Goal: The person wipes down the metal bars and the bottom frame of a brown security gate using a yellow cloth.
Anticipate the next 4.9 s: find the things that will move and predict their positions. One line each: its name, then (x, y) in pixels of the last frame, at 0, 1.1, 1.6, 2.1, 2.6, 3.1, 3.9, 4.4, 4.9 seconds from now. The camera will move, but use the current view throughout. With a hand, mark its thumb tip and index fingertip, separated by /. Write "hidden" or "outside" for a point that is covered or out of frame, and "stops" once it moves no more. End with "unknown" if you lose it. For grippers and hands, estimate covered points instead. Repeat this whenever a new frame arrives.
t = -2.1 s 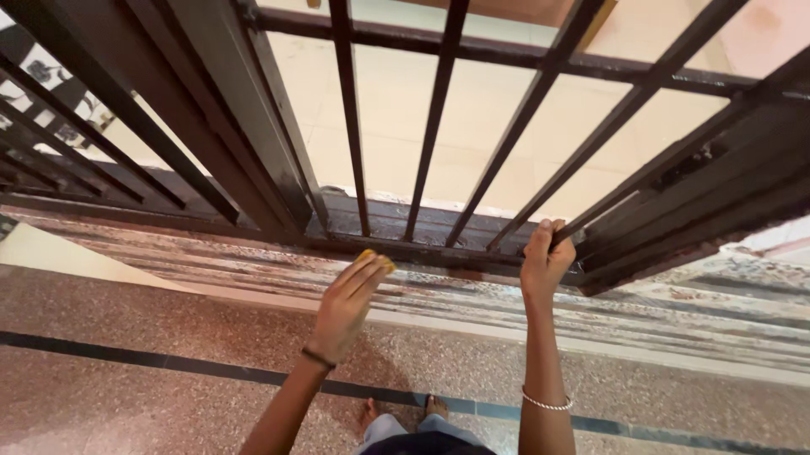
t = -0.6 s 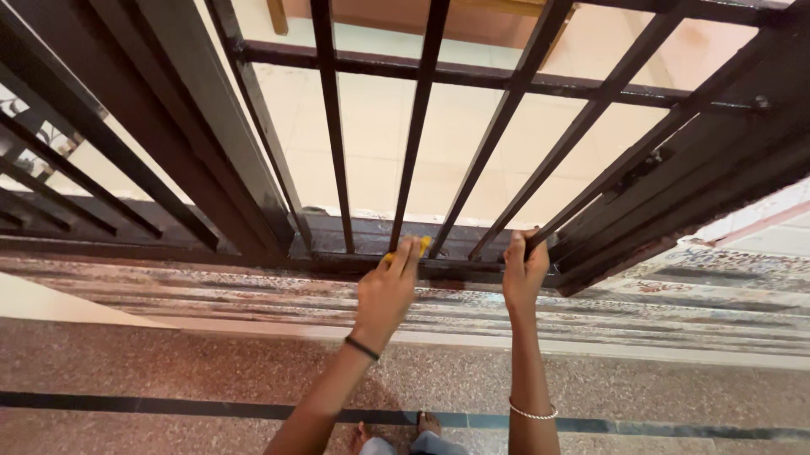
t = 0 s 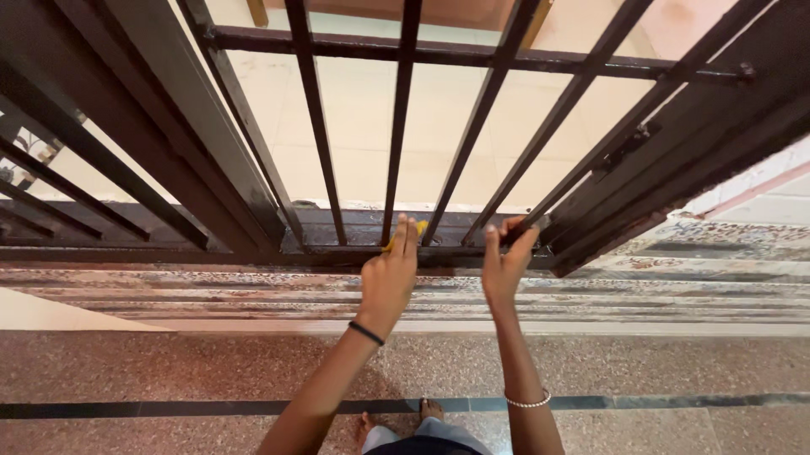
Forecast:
yellow cloth: (411, 234) (464, 257) (470, 242) (503, 181) (463, 240) (529, 213) (545, 192) (511, 233) (458, 238)
left hand: (393, 253)/(408, 221) (369, 285)/(372, 273) (387, 261)/(383, 238) (405, 193)/(372, 164) (405, 166)/(396, 145) (402, 176)/(393, 166) (399, 177)/(392, 171) (401, 177)/(398, 177) (402, 179)/(402, 179)
right hand: (494, 224)/(508, 222) (466, 258)/(475, 248) (479, 257)/(478, 237) (524, 194)/(507, 176) (463, 228)/(460, 221) (532, 226)/(547, 201) (559, 191)/(550, 184) (512, 230)/(511, 230) (478, 240)/(479, 220)

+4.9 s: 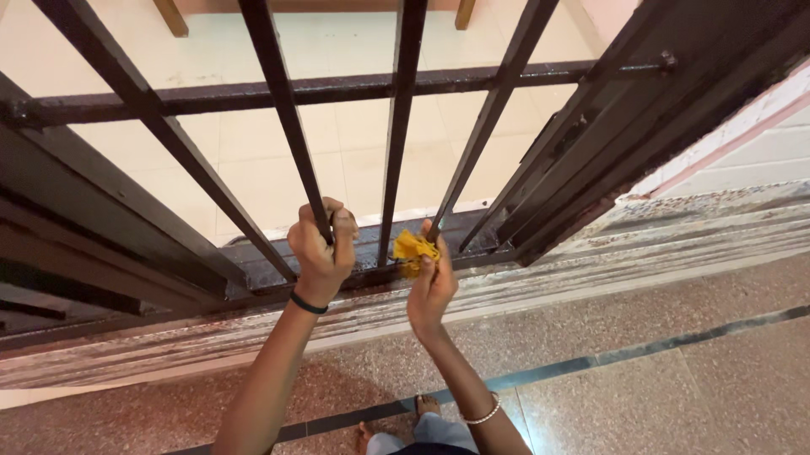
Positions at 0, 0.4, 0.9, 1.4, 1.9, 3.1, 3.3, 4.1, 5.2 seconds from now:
yellow cloth: (413, 250) (444, 191) (416, 241) (372, 243) (374, 246) (318, 269) (291, 326) (270, 291) (57, 246)
left hand: (341, 209)/(341, 208) (342, 210)/(340, 208) (338, 211)/(331, 200) (340, 236)/(327, 205) (332, 255)/(330, 206) (282, 387)/(275, 362) (300, 370)/(289, 344) (275, 295)/(261, 288) (75, 258)/(21, 255)
right hand: (433, 250)/(431, 228) (435, 173)/(436, 150) (413, 238)/(437, 210) (358, 218)/(377, 179) (368, 213)/(380, 185) (307, 254)/(345, 218) (296, 329)/(302, 277) (352, 250)/(381, 226) (365, 246)/(381, 236)

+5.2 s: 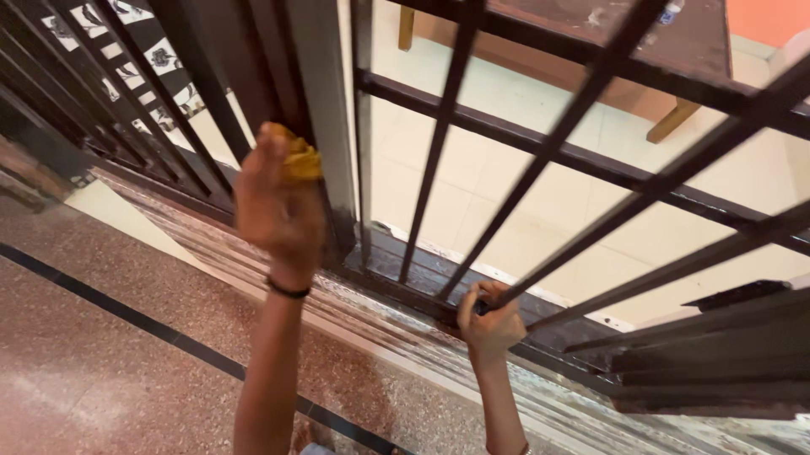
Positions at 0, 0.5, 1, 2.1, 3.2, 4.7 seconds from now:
yellow cloth: (294, 154) (309, 239) (289, 200) (286, 175) (313, 207) (349, 236)
left hand: (296, 168)/(275, 149) (300, 245)/(297, 234) (292, 212)/(283, 204) (294, 177)/(296, 181) (330, 180)/(342, 184) (368, 227)/(363, 227)
right hand: (476, 283)/(496, 283) (494, 286)/(511, 289) (517, 322)/(534, 328) (555, 332)/(572, 338) (575, 381)/(635, 390) (422, 250)/(414, 242)

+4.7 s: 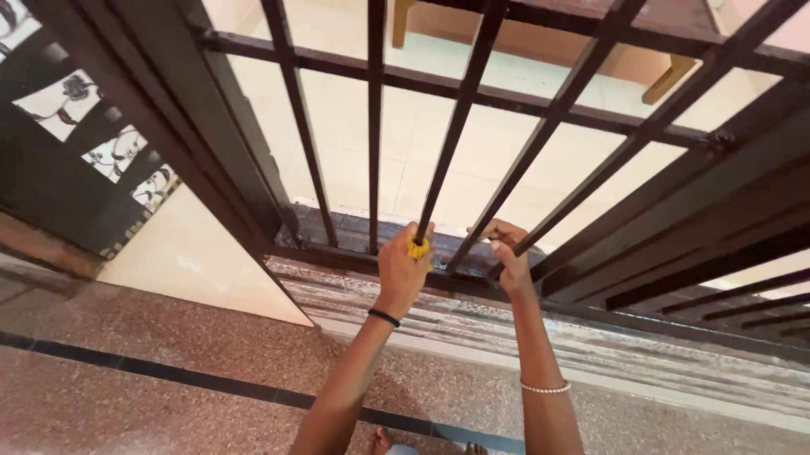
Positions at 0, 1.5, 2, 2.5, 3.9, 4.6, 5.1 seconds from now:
yellow cloth: (419, 249) (337, 239) (341, 200) (311, 266) (307, 237) (336, 285) (356, 290)
left hand: (436, 236)/(429, 238) (350, 210)/(328, 188) (350, 158)/(350, 146) (326, 216)/(307, 205) (312, 213)/(313, 207) (336, 258)/(322, 276) (362, 267)/(349, 266)
right hand: (494, 247)/(479, 241) (499, 252)/(500, 265) (504, 261)/(503, 272) (512, 238)/(509, 256) (507, 242)/(503, 262) (510, 246)/(506, 268) (499, 256)/(499, 276)

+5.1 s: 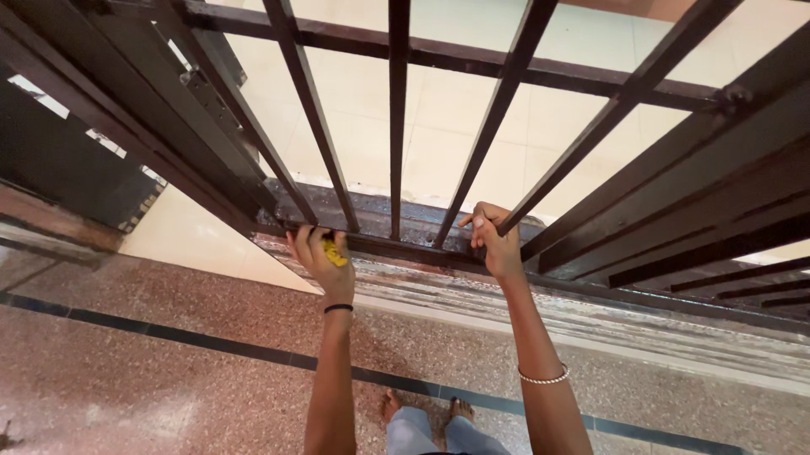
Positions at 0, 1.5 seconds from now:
yellow cloth: (334, 253) (418, 222)
left hand: (339, 230)/(326, 229) (414, 255)/(417, 245)

